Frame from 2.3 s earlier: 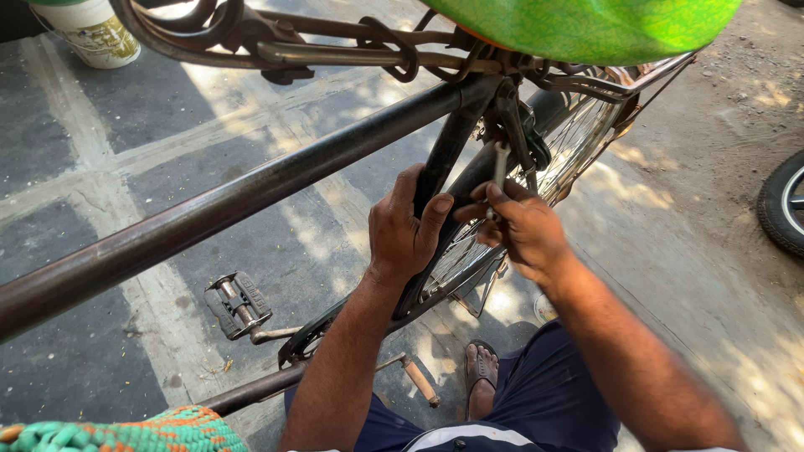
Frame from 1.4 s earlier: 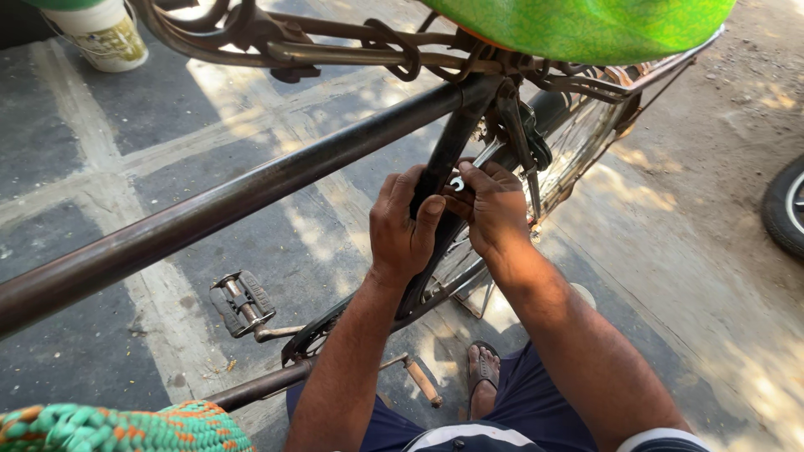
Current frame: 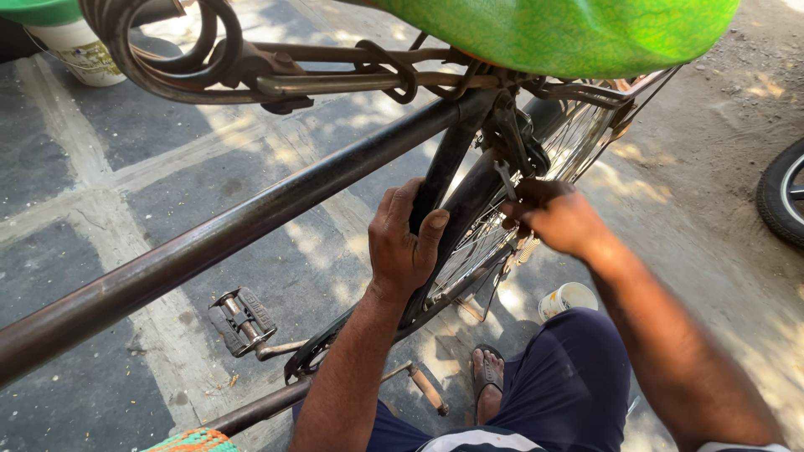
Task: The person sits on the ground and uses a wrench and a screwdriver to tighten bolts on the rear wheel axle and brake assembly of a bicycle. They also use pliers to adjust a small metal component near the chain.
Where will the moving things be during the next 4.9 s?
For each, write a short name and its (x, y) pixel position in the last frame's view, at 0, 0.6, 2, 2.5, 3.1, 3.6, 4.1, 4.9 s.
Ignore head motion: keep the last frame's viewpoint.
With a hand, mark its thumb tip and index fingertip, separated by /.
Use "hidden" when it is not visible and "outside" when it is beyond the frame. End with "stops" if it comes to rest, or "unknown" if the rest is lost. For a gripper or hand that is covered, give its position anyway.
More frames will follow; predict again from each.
small steel wrench: (509, 190) (471, 181) (507, 185) (506, 177) (479, 185) (475, 170) (509, 174) (487, 184)
right hand: (510, 208)/(503, 199) (467, 173)/(462, 180) (512, 208)/(498, 203) (514, 197)/(504, 204) (465, 196)/(459, 198) (455, 168)/(460, 174) (509, 192)/(491, 189) (482, 194)/(472, 206)

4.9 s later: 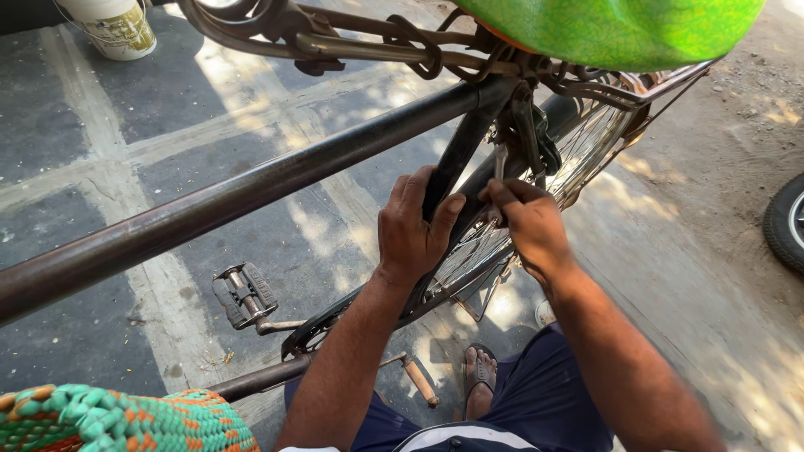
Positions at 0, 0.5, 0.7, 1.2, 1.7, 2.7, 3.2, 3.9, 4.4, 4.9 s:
small steel wrench: (499, 176) (486, 174) (491, 158) (521, 169) (520, 174) (491, 157) (534, 281) (566, 372) hidden hidden
long red-handled screwdriver: hidden hidden hidden hidden hidden hidden hidden (587, 365) (558, 420) (685, 358)
right hand: (494, 184)/(482, 195) (485, 162)/(477, 172) (481, 157)/(475, 168) (514, 169)/(505, 183) (515, 186)/(505, 192) (476, 155)/(470, 161) (508, 236)/(503, 236) (533, 383)/(536, 384) (584, 363)/(584, 366) (688, 331)/(696, 320)

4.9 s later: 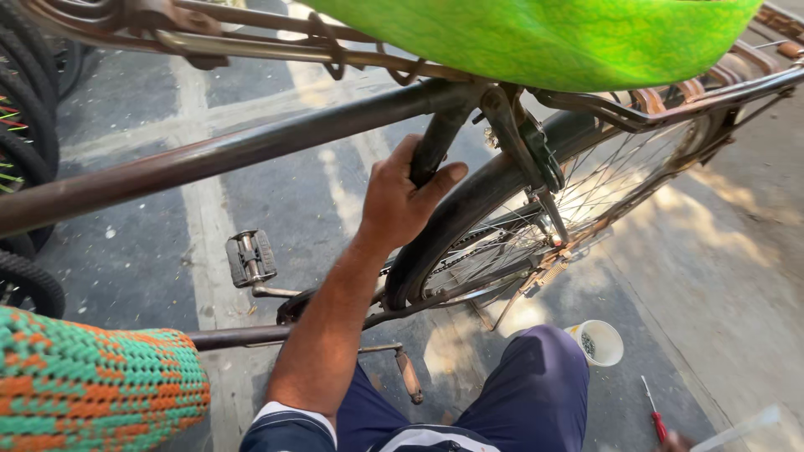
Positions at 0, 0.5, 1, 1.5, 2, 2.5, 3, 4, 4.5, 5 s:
long red-handled screwdriver: (726, 436) (492, 289) (483, 274) (463, 277) (504, 281) (523, 285) (524, 283) (479, 260) (441, 249) (433, 249)
left hand: (462, 169)/(437, 166) (401, 162)/(415, 154) (383, 165)/(403, 155) (381, 166)/(397, 159) (404, 171)/(397, 156) (406, 171)/(391, 147) (409, 171)/(396, 147) (410, 177)/(397, 155) stops
right hand: (733, 405)/(752, 395) (482, 348)/(476, 320) (465, 325)/(456, 299) (436, 317)/(437, 295) (490, 323)/(477, 319) (488, 334)/(500, 351) (483, 348)/(501, 325) (447, 311)/(454, 294) (403, 281)/(407, 262) (398, 271)/(394, 259)

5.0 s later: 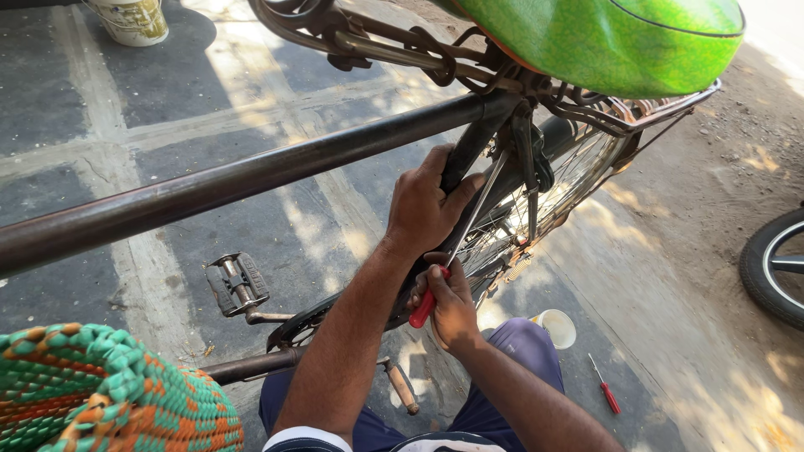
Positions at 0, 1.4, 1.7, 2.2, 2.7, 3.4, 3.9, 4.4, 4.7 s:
long red-handled screwdriver: (457, 245) (505, 259) (505, 261) (522, 261) (486, 263) (471, 275) (443, 259) (490, 276) (452, 261)
right hand: (435, 266)/(425, 257) (490, 291)/(489, 294) (477, 298)/(486, 296) (515, 294)/(506, 295) (469, 305)/(466, 282) (456, 287)/(449, 276) (423, 269)/(422, 261) (470, 295)/(463, 294) (426, 262)/(422, 268)

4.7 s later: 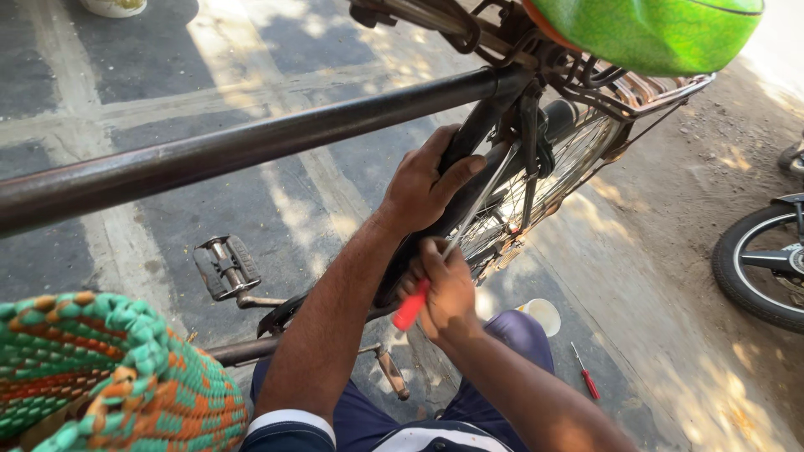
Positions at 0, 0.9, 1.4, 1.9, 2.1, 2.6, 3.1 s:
long red-handled screwdriver: (455, 241) (528, 251) (510, 252) (568, 260) (565, 254) (511, 253) (515, 254)
right hand: (428, 242)/(424, 248) (505, 283)/(503, 287) (511, 272)/(484, 276) (560, 272)/(564, 296) (556, 286)/(557, 291) (513, 285)/(489, 276) (522, 281)/(493, 301)

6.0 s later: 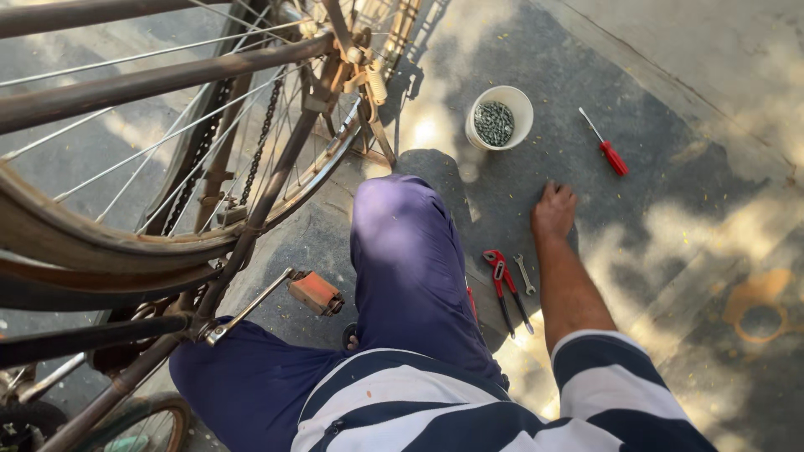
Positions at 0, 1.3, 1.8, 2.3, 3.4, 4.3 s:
left hand: outside (298, 305)/(274, 267) outside unknown
right hand: (545, 198)/(547, 183) (366, 274)/(364, 251) (477, 234)/(486, 206) (523, 193)/(537, 186) (478, 148)/(485, 149) (466, 142)/(461, 127)

